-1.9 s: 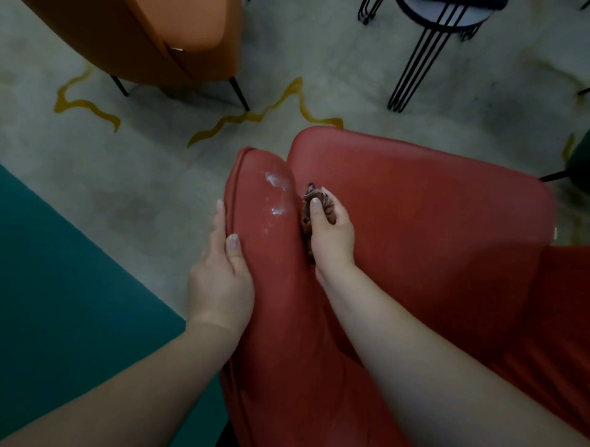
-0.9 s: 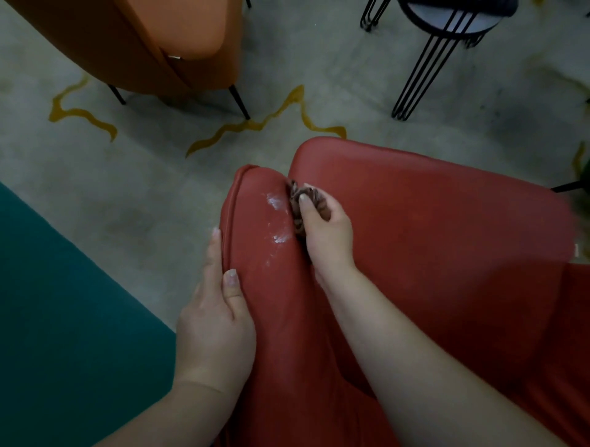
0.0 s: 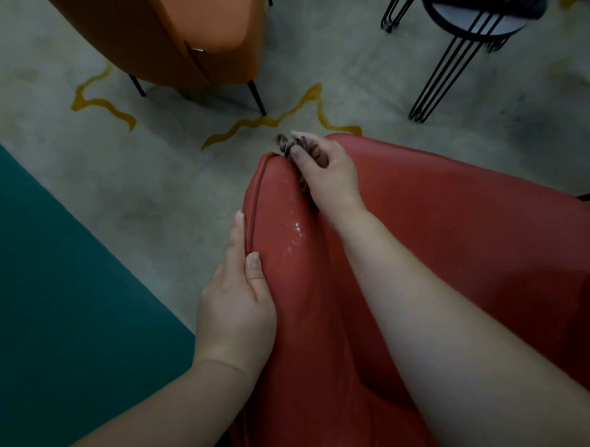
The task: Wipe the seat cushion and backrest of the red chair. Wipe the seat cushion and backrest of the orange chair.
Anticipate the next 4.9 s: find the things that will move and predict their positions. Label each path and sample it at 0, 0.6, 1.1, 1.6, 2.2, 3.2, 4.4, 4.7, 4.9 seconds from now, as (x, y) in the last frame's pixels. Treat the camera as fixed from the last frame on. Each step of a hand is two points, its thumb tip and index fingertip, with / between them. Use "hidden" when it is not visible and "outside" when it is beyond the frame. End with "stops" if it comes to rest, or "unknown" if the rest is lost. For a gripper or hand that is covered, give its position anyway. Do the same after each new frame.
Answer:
brown patterned cleaning cloth: (304, 155) (300, 172) (297, 221) (292, 220) (284, 178) (345, 299) (41, 168) (99, 60) outside
left hand: (257, 257)/(245, 207) (249, 254)/(241, 211) (245, 258)/(240, 219) (244, 258)/(239, 218) (246, 259)/(239, 218) (254, 265)/(237, 222) outside outside outside
right hand: (292, 151)/(293, 135) (288, 169)/(283, 148) (284, 219)/(281, 194) (278, 218)/(278, 193) (269, 176)/(268, 158) (334, 301)/(334, 267) (21, 163)/(33, 129) (84, 51)/(95, 27) outside

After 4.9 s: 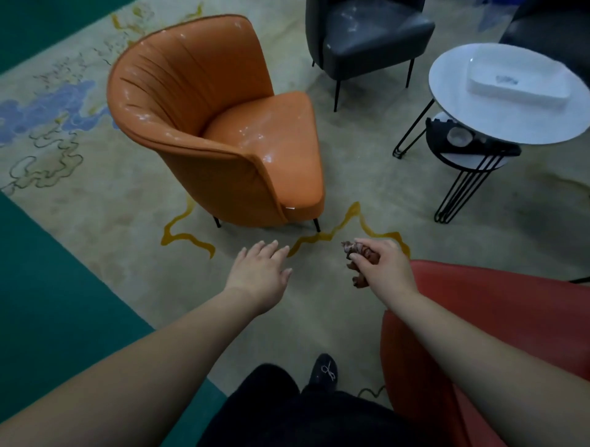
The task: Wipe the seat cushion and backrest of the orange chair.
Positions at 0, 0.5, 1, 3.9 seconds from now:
brown patterned cleaning cloth: (360, 256) (367, 180) (372, 122) (252, 166)
left hand: (290, 265)/(286, 241) (307, 184)/(305, 170) (318, 135)/(314, 126) unknown
right hand: (354, 253)/(354, 239) (363, 181)/(358, 171) (368, 123)/(366, 115) (256, 168)/(244, 171)

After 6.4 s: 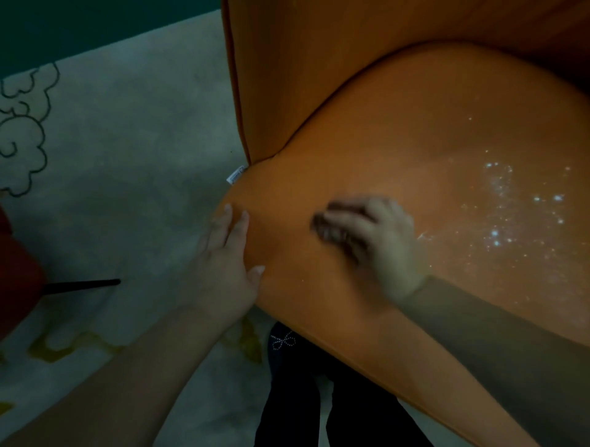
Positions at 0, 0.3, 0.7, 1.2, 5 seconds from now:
brown patterned cleaning cloth: (337, 233) (321, 272) (314, 286) (388, 284) hidden
left hand: (264, 264)/(241, 208) (277, 274)/(255, 208) (273, 259)/(264, 207) (322, 261)/(315, 206) unknown
right hand: (339, 235)/(328, 214) (320, 287)/(307, 268) (309, 303)/(295, 284) (384, 294)/(372, 275) unknown

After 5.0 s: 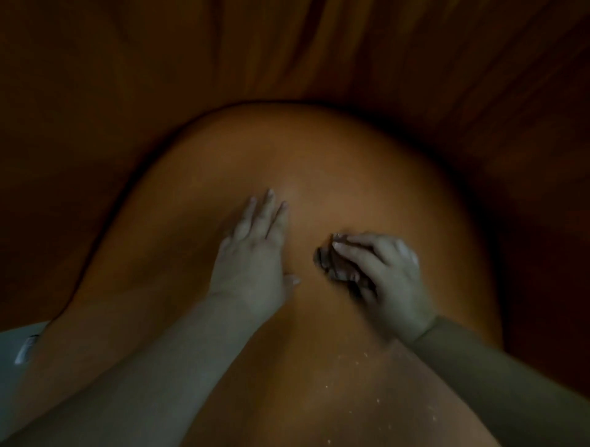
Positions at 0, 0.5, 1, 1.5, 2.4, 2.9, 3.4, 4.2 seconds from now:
brown patterned cleaning cloth: hidden hidden hidden (402, 314) (429, 356) (464, 393) (451, 423) (396, 423)

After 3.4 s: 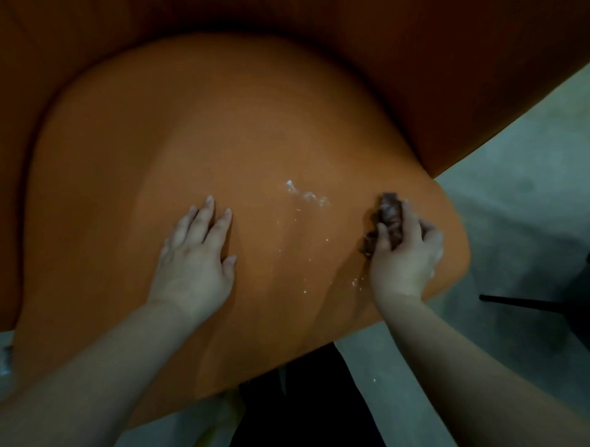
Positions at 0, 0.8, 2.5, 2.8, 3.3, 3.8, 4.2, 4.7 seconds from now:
brown patterned cleaning cloth: (388, 222) (344, 244) (257, 284) (242, 285) (212, 340) (268, 278) (287, 272) hidden
left hand: (232, 250)/(223, 204) (227, 282)/(215, 235) (200, 279)/(182, 236) (178, 303)/(166, 260) (166, 323)/(150, 280) (171, 334)/(153, 287) (101, 366)/(75, 295) unknown
right hand: (382, 224)/(406, 198) (342, 256)/(365, 226) (276, 289)/(252, 259) (251, 308)/(238, 265) (230, 358)/(210, 317) (281, 293)/(260, 255) (283, 279)/(267, 236) unknown

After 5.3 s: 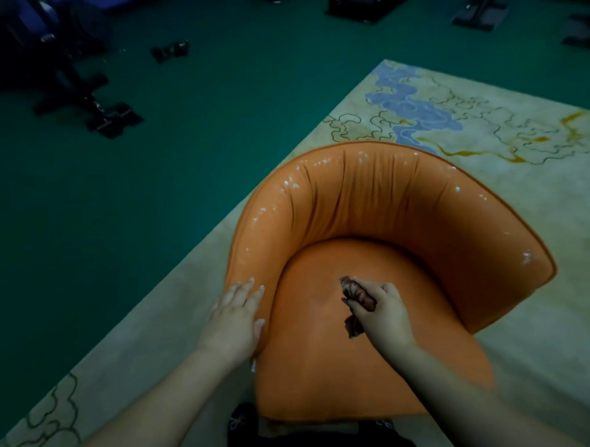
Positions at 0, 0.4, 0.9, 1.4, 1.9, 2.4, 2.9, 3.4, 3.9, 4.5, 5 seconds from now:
brown patterned cleaning cloth: (358, 299) (309, 299) (321, 301) (285, 268) (262, 259) (265, 257) (255, 249) (254, 247) (251, 251) (252, 241) (265, 221)
left hand: (264, 313)/(261, 278) (210, 296)/(214, 262) (216, 294)/(221, 263) (224, 244)/(232, 215) (236, 233)/(243, 199) (244, 239)/(251, 197) (245, 241)/(253, 197) (244, 240)/(254, 194) (244, 231)/(253, 189) stops
right hand: (352, 300)/(356, 276) (301, 297)/(314, 275) (312, 300)/(326, 280) (276, 266)/(294, 254) (258, 254)/(276, 247) (261, 254)/(278, 245) (249, 252)/(260, 238) (245, 254)/(253, 235) (241, 261)/(249, 239) (246, 249)/(249, 229) (259, 227)/(259, 211)

